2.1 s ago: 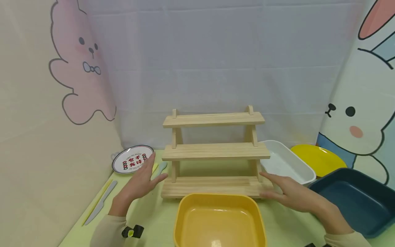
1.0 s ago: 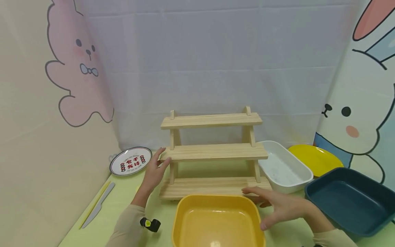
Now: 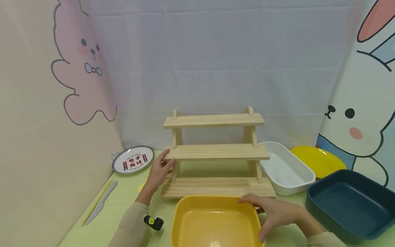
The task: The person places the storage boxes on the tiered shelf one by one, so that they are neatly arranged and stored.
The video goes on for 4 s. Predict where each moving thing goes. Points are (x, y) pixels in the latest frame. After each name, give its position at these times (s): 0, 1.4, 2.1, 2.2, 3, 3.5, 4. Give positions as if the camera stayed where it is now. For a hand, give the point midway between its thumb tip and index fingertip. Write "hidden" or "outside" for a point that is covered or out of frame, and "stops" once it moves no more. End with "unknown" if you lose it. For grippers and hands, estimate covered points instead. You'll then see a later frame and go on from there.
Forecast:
yellow storage box: (217, 226) (211, 230) (210, 232) (210, 232) (209, 231) (217, 216) (228, 173)
right hand: (245, 216) (231, 208) (231, 211) (231, 211) (232, 211) (244, 191) (258, 152)

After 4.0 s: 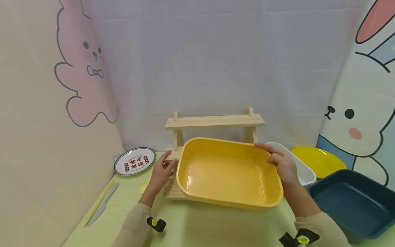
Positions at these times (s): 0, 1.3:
yellow storage box: (230, 173) (221, 112)
right hand: (259, 152) (243, 99)

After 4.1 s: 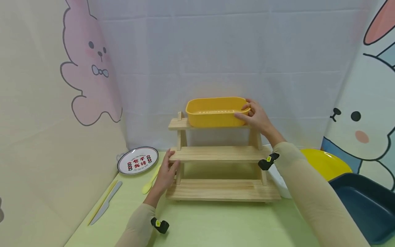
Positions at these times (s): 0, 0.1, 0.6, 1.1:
right hand: (238, 113) (238, 112) (254, 112) (301, 146)

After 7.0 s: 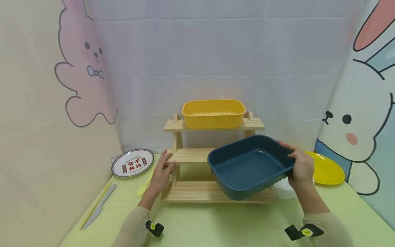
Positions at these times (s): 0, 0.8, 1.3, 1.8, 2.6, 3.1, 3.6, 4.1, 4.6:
dark blue storage box: (251, 167) (222, 151) (217, 148) stops
right hand: (283, 149) (255, 143) (249, 141) (245, 141) (246, 141) (247, 140) (247, 140) (249, 140) (279, 150)

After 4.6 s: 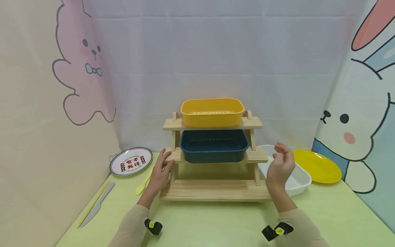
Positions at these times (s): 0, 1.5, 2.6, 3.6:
white storage box: (295, 177) (295, 177) (283, 169) (282, 169)
right hand: (277, 149) (306, 173) (308, 176) (303, 182)

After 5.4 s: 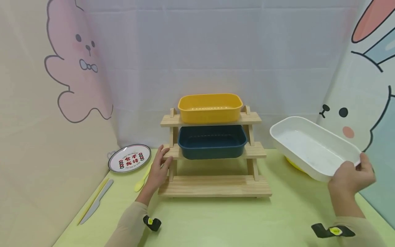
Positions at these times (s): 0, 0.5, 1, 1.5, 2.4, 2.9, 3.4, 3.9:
white storage box: hidden (303, 145) (295, 146) (273, 168) (233, 208) (225, 193) (218, 184) (216, 179)

